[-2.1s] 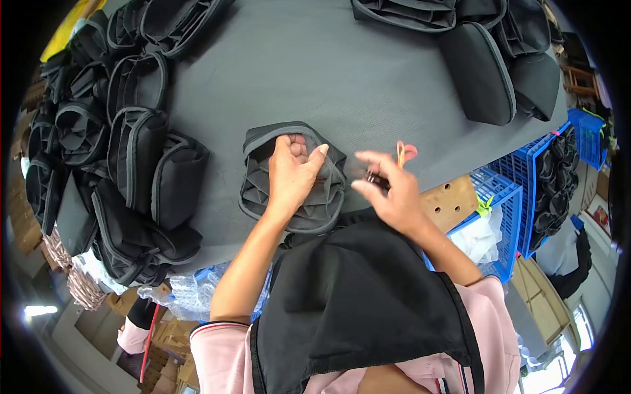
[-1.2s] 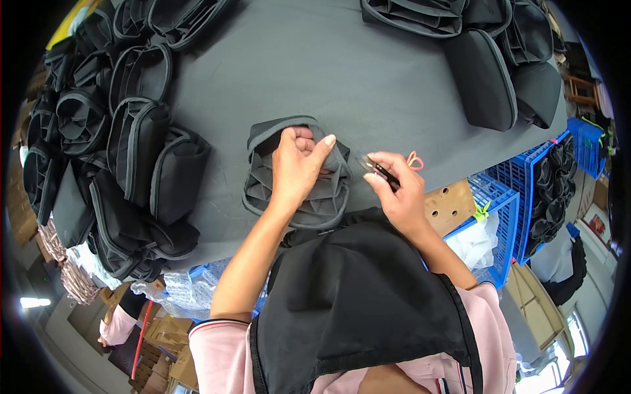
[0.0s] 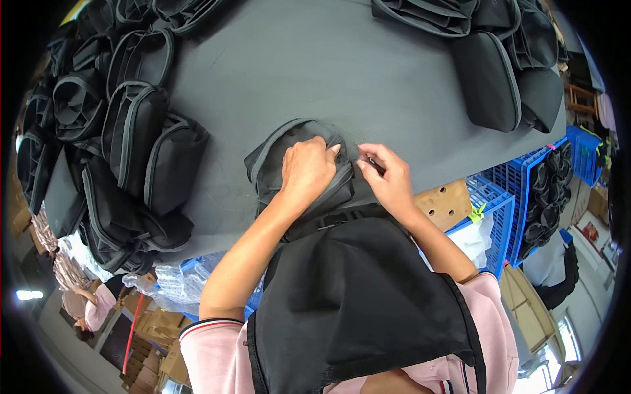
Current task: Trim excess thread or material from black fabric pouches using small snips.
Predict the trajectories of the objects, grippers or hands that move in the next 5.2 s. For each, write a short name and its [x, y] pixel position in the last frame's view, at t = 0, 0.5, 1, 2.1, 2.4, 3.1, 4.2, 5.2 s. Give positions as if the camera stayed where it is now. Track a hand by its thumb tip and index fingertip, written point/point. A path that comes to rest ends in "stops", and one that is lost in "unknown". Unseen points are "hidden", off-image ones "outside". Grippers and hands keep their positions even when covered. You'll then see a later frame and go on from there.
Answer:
black thread snips with orange cord: [373, 162] [358, 155] [355, 155] [358, 140] [399, 146] [369, 163] [373, 187] [373, 188]
black fabric zip pouch: [300, 171] [295, 169] [295, 169] [303, 168] [306, 168] [306, 186] [315, 184] [316, 188]
left hand: [335, 149]/[319, 157] [335, 144]/[319, 153] [337, 145]/[321, 153] [360, 167]/[344, 158] [353, 167]/[337, 152] [348, 193]/[328, 181] [338, 163]/[336, 155] [331, 145]/[312, 167]
right hand: [358, 164]/[357, 155] [368, 165]/[366, 151] [368, 163]/[368, 159] [358, 137]/[362, 129] [389, 148]/[400, 135] [375, 167]/[371, 153] [371, 193]/[371, 177] [378, 192]/[381, 179]

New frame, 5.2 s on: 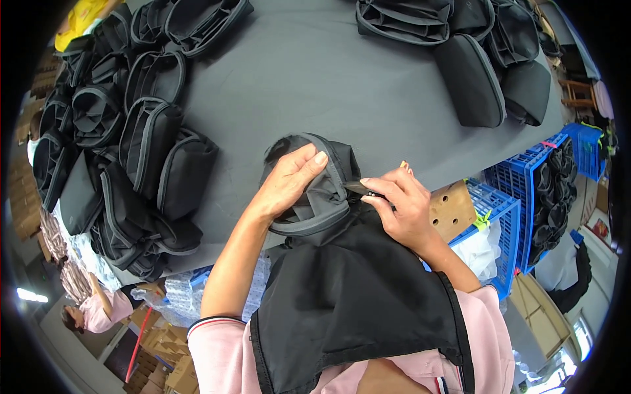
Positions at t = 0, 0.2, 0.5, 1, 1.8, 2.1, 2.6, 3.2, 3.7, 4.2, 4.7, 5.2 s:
black thread snips with orange cord: [365, 190] [359, 189] [365, 189] [359, 192] [377, 203] [391, 185] [414, 157] outside [348, 150] [385, 139] [359, 154] [368, 164]
black fabric zip pouch: [311, 187] [311, 188] [311, 189] [311, 189] [311, 196] [269, 186] [97, 113] [99, 120] stops
black fabric zip pouch: [404, 18] [404, 18] [404, 18] [404, 18] [404, 18] [404, 18] [404, 18] [409, 13] [298, 125] [305, 132] [283, 157] [288, 159]
right hand: [370, 194]/[371, 181] [369, 196]/[368, 180] [359, 198]/[362, 181] [371, 198]/[368, 185] [375, 205]/[374, 196] [379, 191]/[383, 175] [395, 153]/[386, 156] outside [334, 151]/[345, 137] [365, 143]/[370, 147] [332, 168]/[335, 162] [360, 168]/[363, 156]

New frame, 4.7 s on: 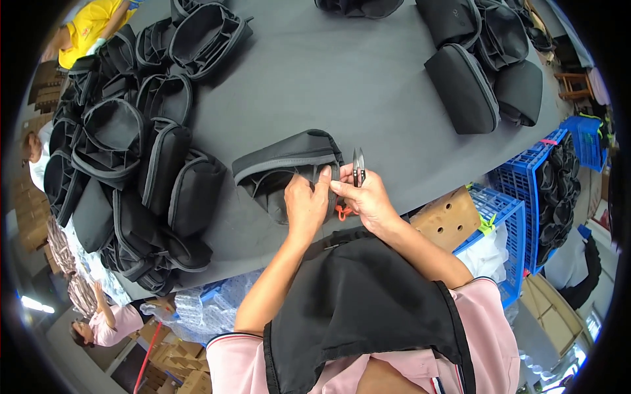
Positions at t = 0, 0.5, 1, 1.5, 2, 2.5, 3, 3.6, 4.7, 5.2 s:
black thread snips with orange cord: [359, 168] [368, 178] [365, 174] [355, 176] [353, 174] [364, 188] [368, 191] [342, 181] [362, 210] [360, 195]
black fabric zip pouch: [288, 174] [293, 176] [293, 178] [293, 177] [294, 177] [294, 169] [294, 169] [295, 178] [305, 192] [309, 203]
left hand: [331, 170]/[314, 192] [331, 171]/[325, 175] [332, 170]/[325, 180] [334, 171]/[323, 184] [335, 170]/[322, 188] [337, 160]/[317, 178] [335, 162]/[318, 176] [325, 207]/[312, 193] [354, 221]/[340, 205] [359, 211]/[343, 225]
right hand: [334, 183]/[337, 177] [361, 182]/[363, 170] [362, 179]/[360, 167] [364, 183]/[359, 171] [363, 181]/[359, 169] [363, 192]/[362, 178] [361, 195]/[359, 180] [338, 190]/[337, 182] [367, 215]/[362, 200] [363, 203]/[358, 190]

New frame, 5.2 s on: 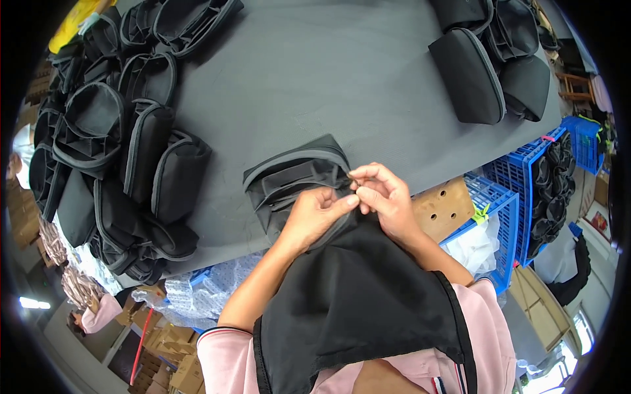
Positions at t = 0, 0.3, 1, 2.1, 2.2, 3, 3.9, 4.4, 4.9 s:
black thread snips with orange cord: [355, 181] [376, 200] [359, 201] [329, 120] [324, 117] [350, 167] [350, 169] [345, 166] [361, 166]
black fabric zip pouch: [299, 187] [296, 190] [297, 191] [286, 176] stops
left hand: [353, 198]/[335, 213] [333, 202]/[310, 221] [327, 204]/[301, 225] [330, 152]/[320, 158] [330, 150]/[319, 157] [324, 149]/[315, 154] stops
right hand: [358, 190]/[352, 176] [373, 204]/[372, 191] [353, 208]/[354, 191] [318, 139]/[322, 133] [313, 135]/[316, 133] [353, 172]/[350, 157] [350, 174]/[350, 161] [346, 171]/[345, 157] [349, 169]/[349, 155]

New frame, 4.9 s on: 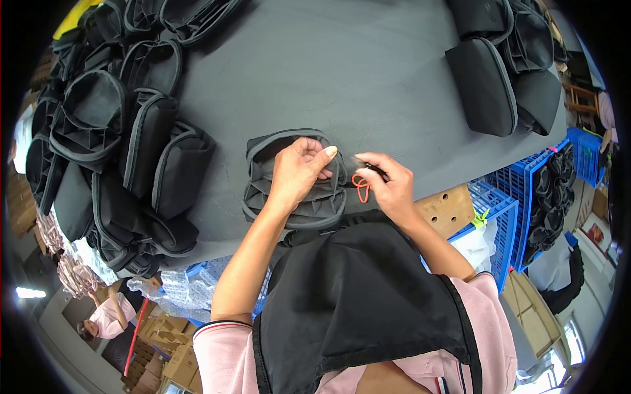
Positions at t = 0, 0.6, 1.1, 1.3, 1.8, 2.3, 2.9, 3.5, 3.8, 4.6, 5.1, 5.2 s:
black thread snips with orange cord: [372, 168] [347, 166] [366, 177] [364, 183] [357, 179] [354, 153] [365, 159] [447, 164] [396, 175] [366, 174] [374, 194] [371, 193]
black fabric zip pouch: [295, 178] [289, 188] [296, 188] [296, 188] [296, 186] [300, 179] [298, 182] [308, 181] [313, 188] [317, 190] stops
left hand: [333, 148]/[325, 153] [318, 183]/[306, 178] [331, 169]/[319, 174] [331, 168]/[319, 174] [331, 167]/[319, 172] [350, 191]/[327, 188] [347, 184]/[332, 167] [358, 186]/[346, 170] [347, 187]/[339, 174] [354, 189]/[349, 171] [331, 151]/[336, 150] [335, 157]/[340, 153]
right hand: [360, 170]/[360, 157] [335, 172]/[338, 169] [350, 180]/[351, 171] [360, 190]/[365, 176] [361, 183]/[363, 169] [344, 156]/[353, 147] [355, 163]/[358, 153] [424, 179]/[426, 178] [385, 181]/[389, 163] [372, 179]/[376, 167] [374, 202]/[377, 185] [372, 200]/[374, 183]

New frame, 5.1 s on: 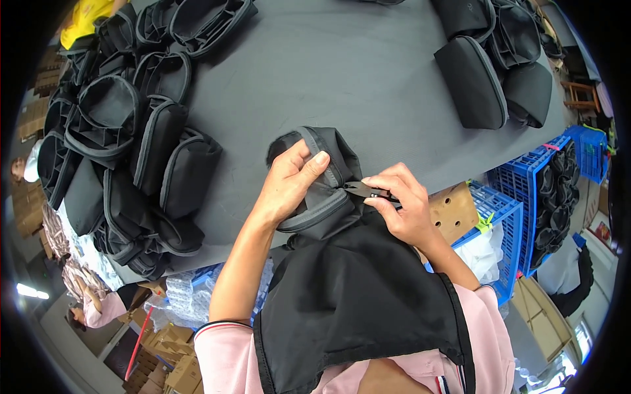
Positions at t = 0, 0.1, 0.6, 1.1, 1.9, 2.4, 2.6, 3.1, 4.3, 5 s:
black thread snips with orange cord: [369, 191] [365, 191] [372, 194] [366, 194] [399, 185] [456, 67] outside [366, 48] [368, 163] [364, 162]
black fabric zip pouch: [314, 182] [316, 183] [318, 185] [343, 176] [156, 33] [156, 5] stops
black fabric zip pouch: [383, 2] [383, 2] [383, 2] [383, 2] [383, 2] [383, 2] [383, 2] [290, 43] [290, 160] [290, 165]
left hand: [326, 151]/[331, 151] [329, 156]/[335, 154] [321, 145]/[315, 171] [323, 141]/[326, 169] [86, 54]/[93, 53] [171, 62]/[167, 44] [229, 80]/[233, 51] [313, 61]/[321, 65] [333, 164]/[321, 162] [330, 170]/[317, 170]
right hand: [369, 199]/[371, 182] [367, 198]/[367, 180] [372, 198]/[373, 185] [372, 199]/[369, 185] [385, 186]/[388, 166] [438, 60]/[434, 60] outside [335, 59]/[350, 63] [356, 169]/[356, 161] [365, 170]/[360, 158]

